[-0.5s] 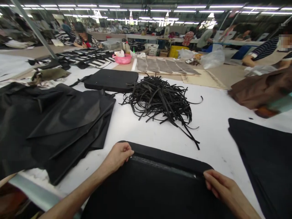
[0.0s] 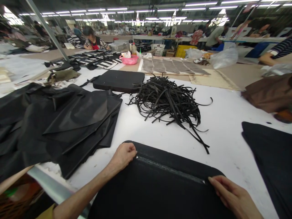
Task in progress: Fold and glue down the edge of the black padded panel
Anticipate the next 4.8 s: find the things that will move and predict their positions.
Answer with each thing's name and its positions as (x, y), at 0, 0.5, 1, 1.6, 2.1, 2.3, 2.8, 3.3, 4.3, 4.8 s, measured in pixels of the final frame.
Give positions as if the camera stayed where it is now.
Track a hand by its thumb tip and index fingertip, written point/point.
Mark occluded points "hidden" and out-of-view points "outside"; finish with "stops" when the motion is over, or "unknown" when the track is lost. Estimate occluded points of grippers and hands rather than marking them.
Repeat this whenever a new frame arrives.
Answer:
black padded panel with slit: (162, 189) (161, 193) (161, 192) (165, 196) (167, 197) (165, 193) (164, 195) (162, 192) (162, 192) (159, 190)
left hand: (136, 152)/(135, 155) (135, 152)/(135, 155) (135, 152)/(134, 156) (136, 155)/(141, 156) (131, 164)/(146, 158) (131, 163)/(146, 158) (130, 163)/(145, 158) (126, 154)/(133, 148) (145, 168)/(158, 162) (121, 160)/(135, 156)
right hand: (209, 178)/(212, 188) (209, 177)/(213, 188) (208, 176)/(212, 188) (209, 176)/(215, 188) (212, 178)/(215, 188) (212, 179)/(214, 188) (211, 179)/(216, 187) (215, 179)/(213, 180) (191, 187)/(180, 170) (214, 195)/(203, 178)

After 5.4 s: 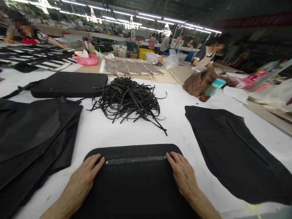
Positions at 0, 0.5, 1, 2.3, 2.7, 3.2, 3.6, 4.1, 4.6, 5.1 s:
black padded panel with slit: (135, 184) (134, 186) (133, 185) (135, 186) (135, 189) stops
left hand: (88, 172)/(105, 160) (115, 182)/(126, 170) (135, 195)/(141, 178) (148, 166)/(152, 167) (141, 168)/(143, 171) (118, 167)/(122, 169) (121, 166)/(125, 169) (122, 174)/(127, 169) (121, 177)/(130, 170) (122, 177)/(133, 169)
right hand: (178, 163)/(167, 154) (152, 152)/(149, 151) (142, 152)/(145, 155) (154, 138)/(154, 138) (157, 166)/(150, 164) (147, 167)/(142, 170) (137, 165)/(134, 168) (137, 169)/(133, 168) (141, 173)/(136, 169) (150, 172)/(145, 168)

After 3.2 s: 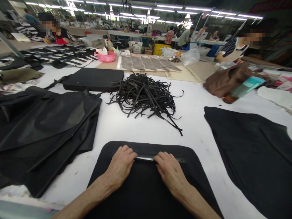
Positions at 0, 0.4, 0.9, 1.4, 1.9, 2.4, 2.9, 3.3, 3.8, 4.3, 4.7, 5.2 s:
black padded panel with slit: (148, 183) (148, 182) (149, 182) (149, 183) (148, 183) (151, 182) (153, 180) (148, 182) (144, 178) (145, 178) (146, 180) (149, 181)
left hand: (133, 158)/(136, 161) (136, 158)/(139, 162) (136, 165)/(141, 162) (135, 168)/(144, 163) (136, 168)/(147, 163) (115, 166)/(129, 164) (115, 164)/(127, 163) (119, 164)/(128, 158) (115, 163)/(122, 157) (109, 163)/(119, 157) (105, 163)/(122, 155) (102, 164)/(122, 156)
right hand: (160, 163)/(155, 165) (151, 160)/(147, 162) (150, 164)/(147, 162) (154, 168)/(149, 163) (163, 169)/(158, 164) (182, 170)/(175, 164) (187, 171)/(178, 161) (194, 172)/(183, 161) (136, 167)/(128, 157) (133, 166)/(122, 156) (131, 164)/(122, 154) (161, 171)/(155, 159)

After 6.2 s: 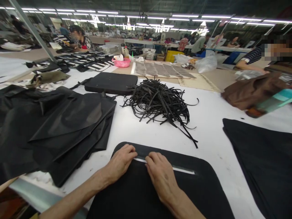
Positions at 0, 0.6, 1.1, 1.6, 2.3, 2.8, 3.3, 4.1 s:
left hand: (132, 155)/(139, 159) (136, 157)/(137, 158) (135, 155)/(138, 155) (134, 155)/(137, 157) (136, 152)/(136, 156) (135, 152)/(136, 155) (135, 151)/(136, 155) (139, 159)/(150, 155)
right hand: (149, 163)/(146, 163) (144, 159)/(143, 160) (144, 159)/(145, 158) (168, 162)/(166, 163) (171, 160)/(170, 165) stops

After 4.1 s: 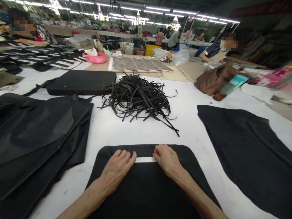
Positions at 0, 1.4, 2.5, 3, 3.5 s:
left hand: (124, 162)/(136, 155) (136, 167)/(145, 157) (142, 168)/(152, 157) (149, 164)/(165, 156) (149, 162)/(165, 155)
right hand: (158, 153)/(156, 157) (159, 158)/(157, 157) (171, 152)/(170, 156) (172, 158)/(171, 155) (178, 155)/(179, 158)

